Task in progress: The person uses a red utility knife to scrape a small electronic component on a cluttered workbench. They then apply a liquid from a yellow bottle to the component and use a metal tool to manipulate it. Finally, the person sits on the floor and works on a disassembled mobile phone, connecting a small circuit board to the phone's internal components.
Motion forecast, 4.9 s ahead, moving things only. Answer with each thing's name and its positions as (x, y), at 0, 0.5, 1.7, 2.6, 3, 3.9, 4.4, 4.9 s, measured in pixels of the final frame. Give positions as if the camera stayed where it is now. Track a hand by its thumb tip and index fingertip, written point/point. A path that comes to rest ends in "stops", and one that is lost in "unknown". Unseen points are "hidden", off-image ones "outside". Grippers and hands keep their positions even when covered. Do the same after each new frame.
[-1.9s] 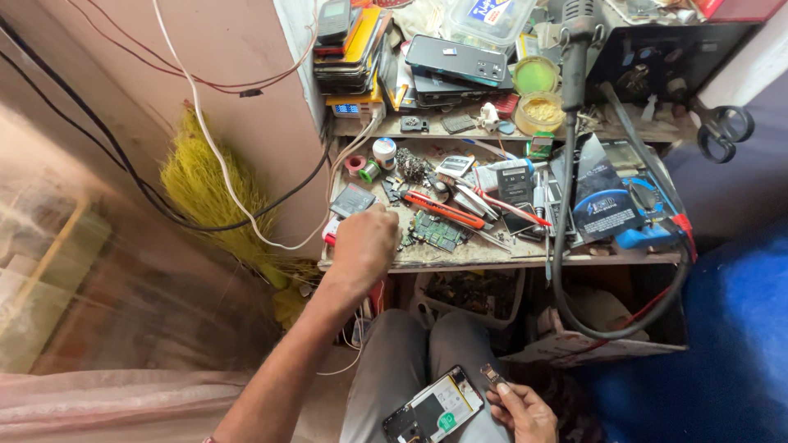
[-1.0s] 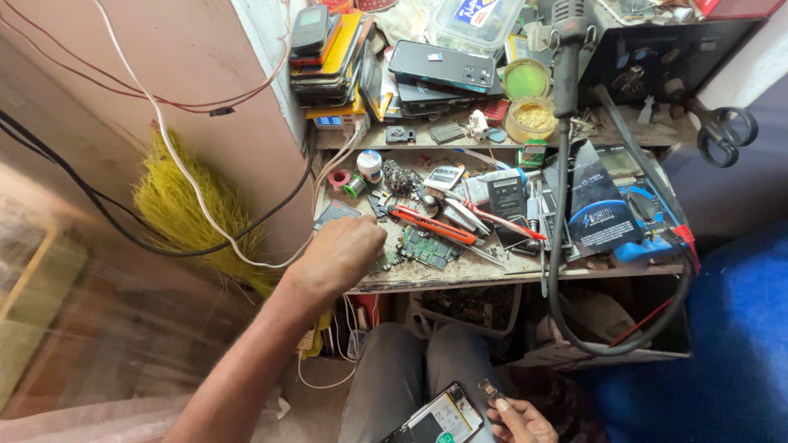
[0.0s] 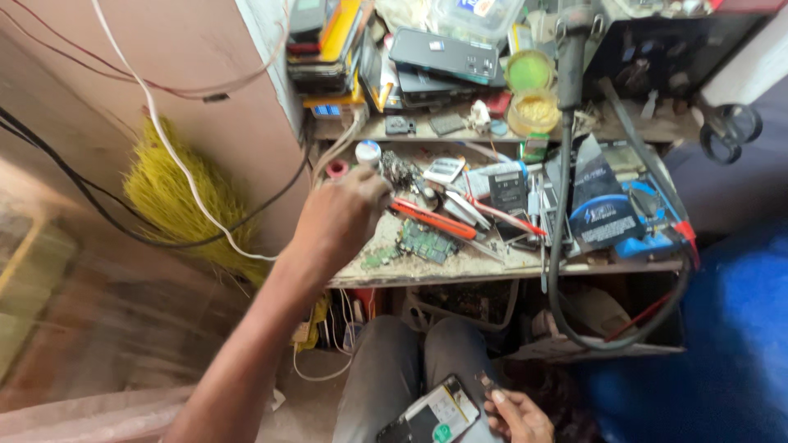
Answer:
disassembled smartphone with green sticker: (431, 417) (437, 423) (440, 433) stops
small phone circuit board: (485, 384) (469, 394) (463, 375) (448, 371) (445, 374) (444, 375) (448, 385) (448, 386)
left hand: (381, 203)/(380, 202) (438, 402)/(436, 380) (449, 384)/(442, 370) (435, 369)/(434, 365) (432, 369)/(432, 366) (430, 369)/(432, 365) (431, 377)/(440, 364) (438, 382)/(442, 371)
right hand: (496, 391)/(492, 391) (484, 409)/(479, 406) (468, 379)/(468, 377) (455, 376)/(453, 364) (453, 376)/(451, 367) (450, 379)/(448, 369) (460, 401)/(470, 390) (456, 398)/(461, 392)

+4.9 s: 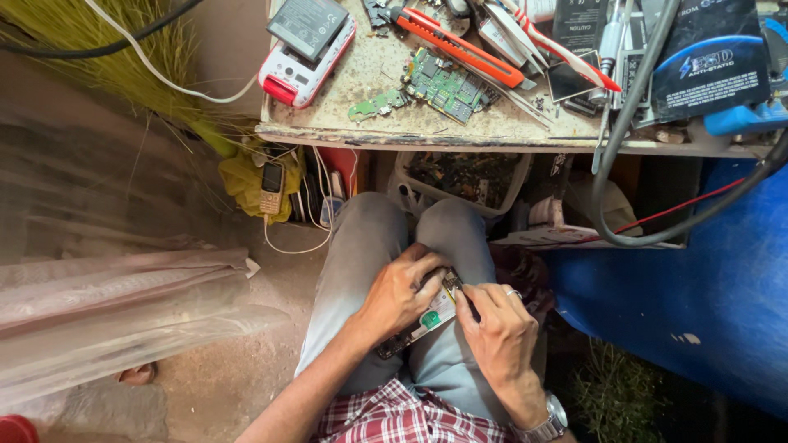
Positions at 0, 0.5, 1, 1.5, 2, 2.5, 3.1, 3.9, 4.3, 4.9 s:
disassembled smartphone with green sticker: (422, 315) (421, 317) (421, 318) (423, 331) (433, 351) (429, 352) stops
small phone circuit board: (452, 282) (454, 284) (452, 285) (450, 293) (440, 308) (436, 312) stops
left hand: (439, 277)/(445, 265) (446, 277)/(443, 268) (444, 276)/(444, 264) (439, 276)/(442, 266) (424, 299)/(431, 294) (421, 306)/(429, 300) stops
right hand: (459, 295)/(467, 289) (458, 296)/(465, 291) (458, 302)/(463, 291) (462, 300)/(470, 290) (454, 317)/(456, 305) (451, 326)/(452, 309) (449, 319)/(456, 309) (448, 320)/(453, 308) (447, 317)/(455, 304) (444, 318)/(451, 302)

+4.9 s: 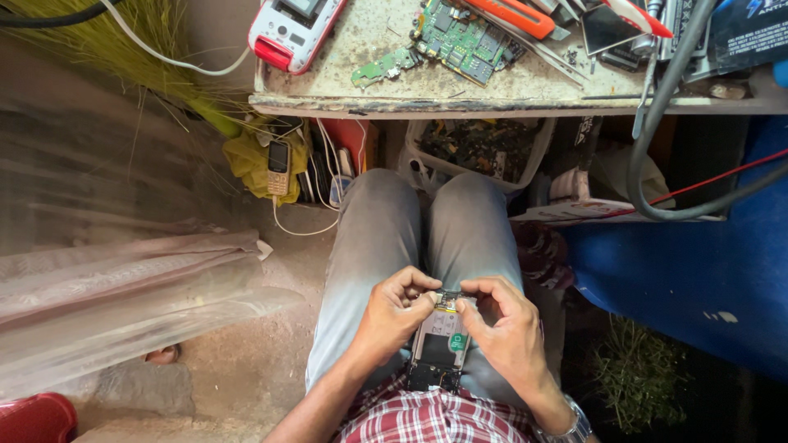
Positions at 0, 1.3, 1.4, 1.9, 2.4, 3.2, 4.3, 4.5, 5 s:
disassembled smartphone with green sticker: (441, 341) (454, 364) (454, 366) (444, 339) (447, 335) (436, 333) stops
left hand: (434, 296)/(439, 288) (440, 359)/(435, 333) (442, 360)/(436, 338) (437, 314)/(430, 277) (434, 308)/(432, 267) (425, 294)/(435, 278) stops
right hand: (460, 304)/(467, 286) (464, 364)/(476, 344) (464, 366)/(476, 348) (464, 315)/(462, 304) (461, 298)/(457, 289) (457, 303)/(459, 283) (463, 308)/(457, 287) stops

